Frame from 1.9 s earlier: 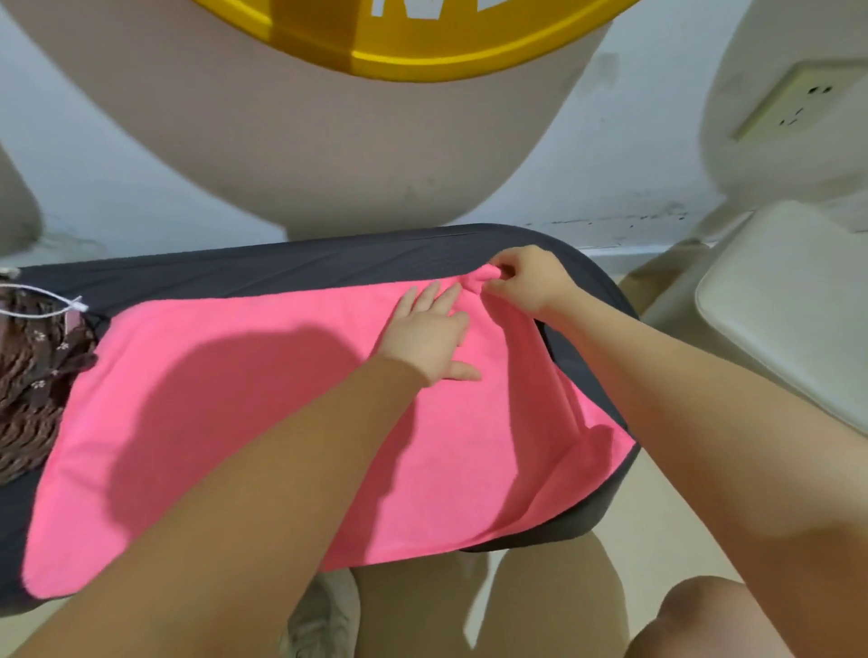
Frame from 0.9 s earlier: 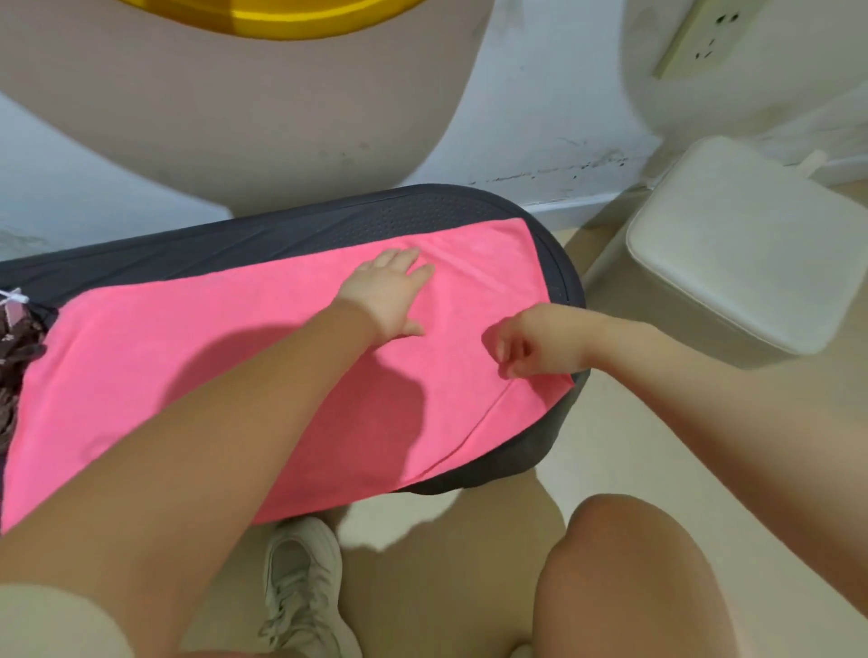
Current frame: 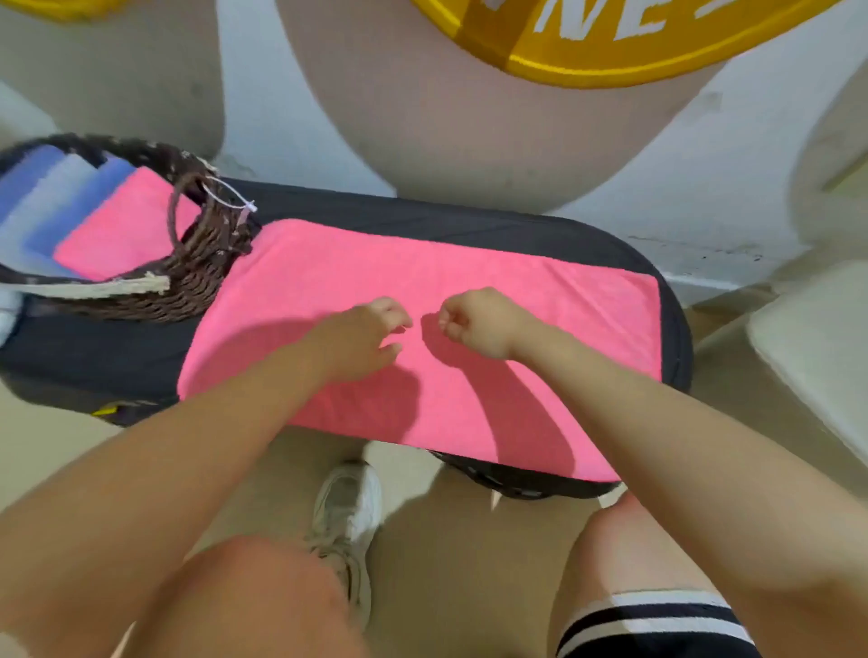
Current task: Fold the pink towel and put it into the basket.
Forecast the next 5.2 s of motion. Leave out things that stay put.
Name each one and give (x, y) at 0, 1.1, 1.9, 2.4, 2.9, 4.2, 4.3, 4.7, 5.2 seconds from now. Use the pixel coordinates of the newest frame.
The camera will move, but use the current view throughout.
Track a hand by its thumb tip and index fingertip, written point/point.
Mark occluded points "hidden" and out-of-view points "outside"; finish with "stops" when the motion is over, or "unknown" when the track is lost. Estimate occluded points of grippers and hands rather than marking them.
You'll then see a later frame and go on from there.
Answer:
pink towel: (427, 350) (379, 336) (354, 317) (462, 328) (488, 340) (489, 303) stops
left hand: (395, 345)/(406, 325) (209, 334)/(197, 342) (182, 268)/(171, 273) (493, 331)/(487, 331) (583, 399)/(579, 406) (425, 207)/(421, 179) (431, 260)/(430, 248) (392, 415)/(395, 380) (362, 377)/(380, 364)
right hand: (448, 321)/(446, 328) (260, 285)/(259, 284) (291, 146)/(264, 135) (537, 226)/(514, 220) (605, 261)/(597, 268) (592, 231)/(602, 217) (595, 273)/(591, 274) (583, 369)/(607, 377) (605, 389)/(602, 389)

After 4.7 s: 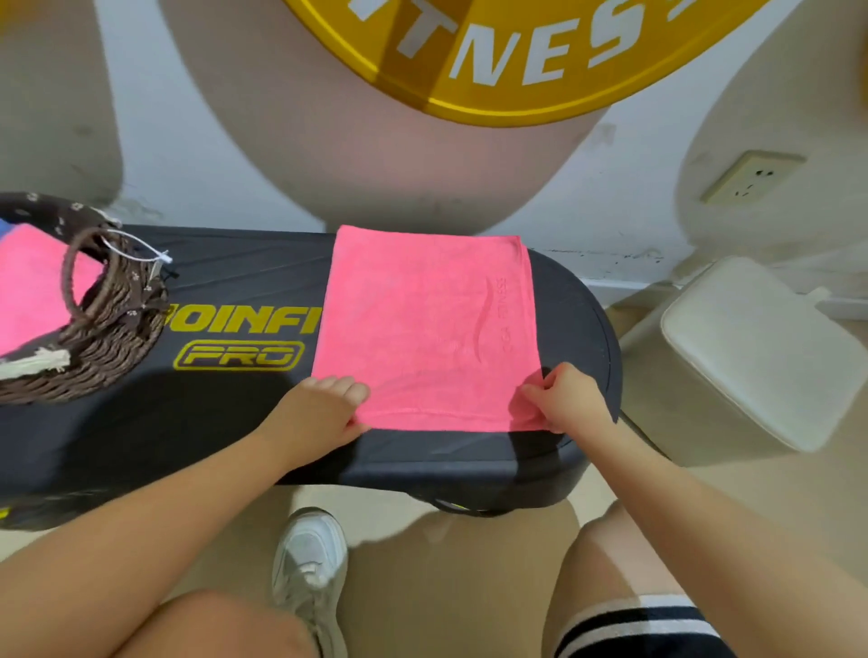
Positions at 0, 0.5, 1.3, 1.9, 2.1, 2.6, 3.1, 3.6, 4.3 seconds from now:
pink towel: (431, 330) (432, 333) (436, 336) (436, 337) (441, 333) (435, 322) (442, 382) (445, 359) (448, 349)
left hand: (344, 462)/(342, 424) (307, 428)/(324, 411) (284, 470)/(316, 441) (313, 400)/(325, 404) (316, 384)/(346, 389) (326, 384)/(329, 378) (312, 397)/(314, 412) (354, 290)/(343, 310) (359, 270)/(344, 290)
right hand: (523, 383)/(545, 387) (545, 399)/(542, 399) (530, 448)/(524, 433) (522, 423)/(509, 406) (525, 422)/(509, 402) (538, 376)/(540, 371) (533, 405)/(522, 416) (542, 318)/(546, 340) (553, 309)/(549, 328)

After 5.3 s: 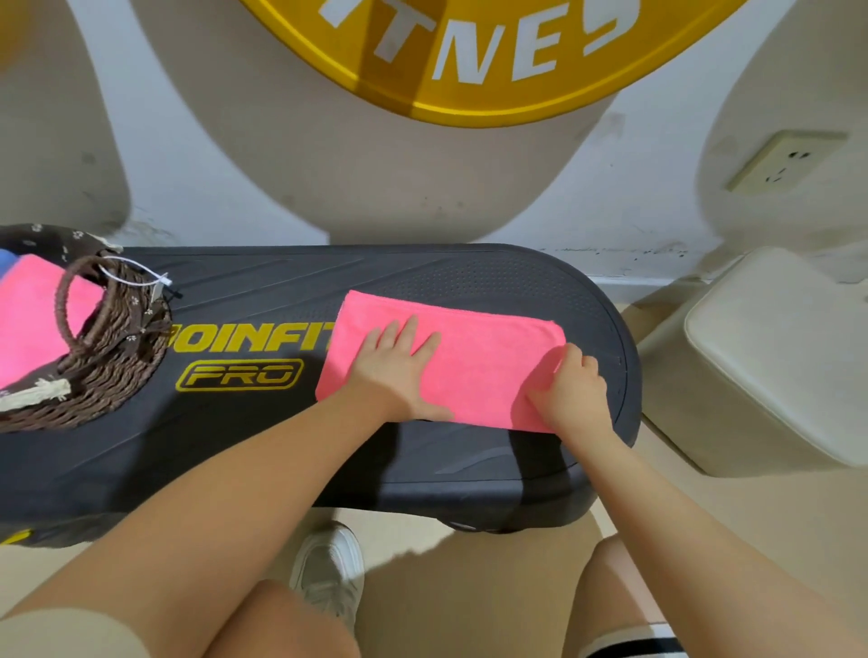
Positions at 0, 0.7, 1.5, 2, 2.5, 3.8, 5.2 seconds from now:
pink towel: (450, 364) (414, 356) (407, 355) (432, 353) (445, 354) (217, 366) (5, 320)
left hand: (452, 410)/(437, 325) (427, 373)/(442, 326) (350, 362)/(311, 349) (411, 350)/(393, 353) (477, 412)/(460, 343) (84, 304)/(215, 333) outside
right hand: (546, 381)/(563, 352) (455, 369)/(475, 325) (419, 371)/(440, 324) (429, 369)/(432, 337) (465, 332)/(487, 323) (273, 388)/(223, 350) (38, 298)/(22, 286)

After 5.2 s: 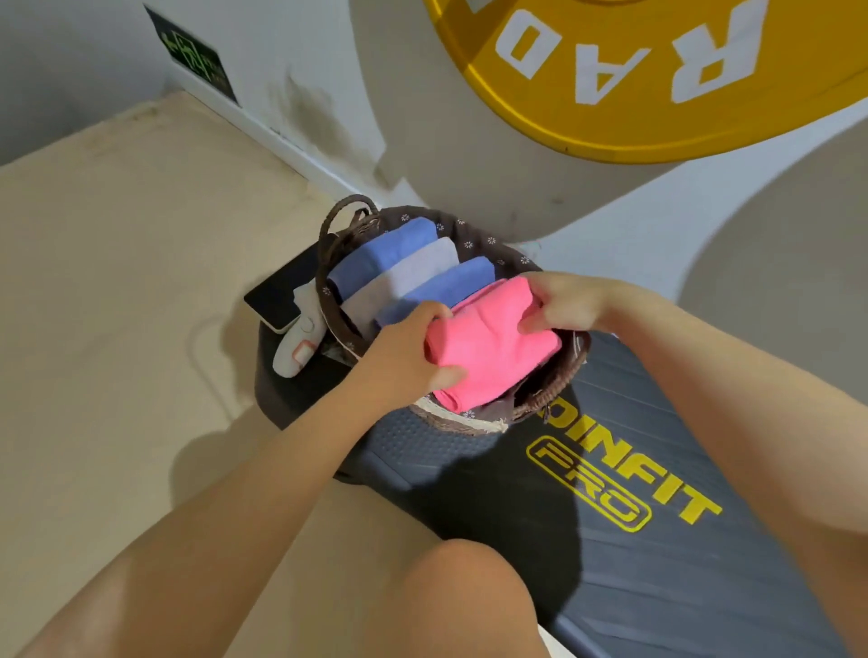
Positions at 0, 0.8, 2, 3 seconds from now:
pink towel: (491, 342) (482, 327) stops
left hand: (465, 361)/(455, 314) (499, 381)/(482, 379) (436, 339)/(453, 314) (449, 305)/(448, 301)
right hand: (517, 334)/(499, 308) (514, 322)/(520, 313) (447, 335)/(508, 283) (434, 340)/(513, 302)

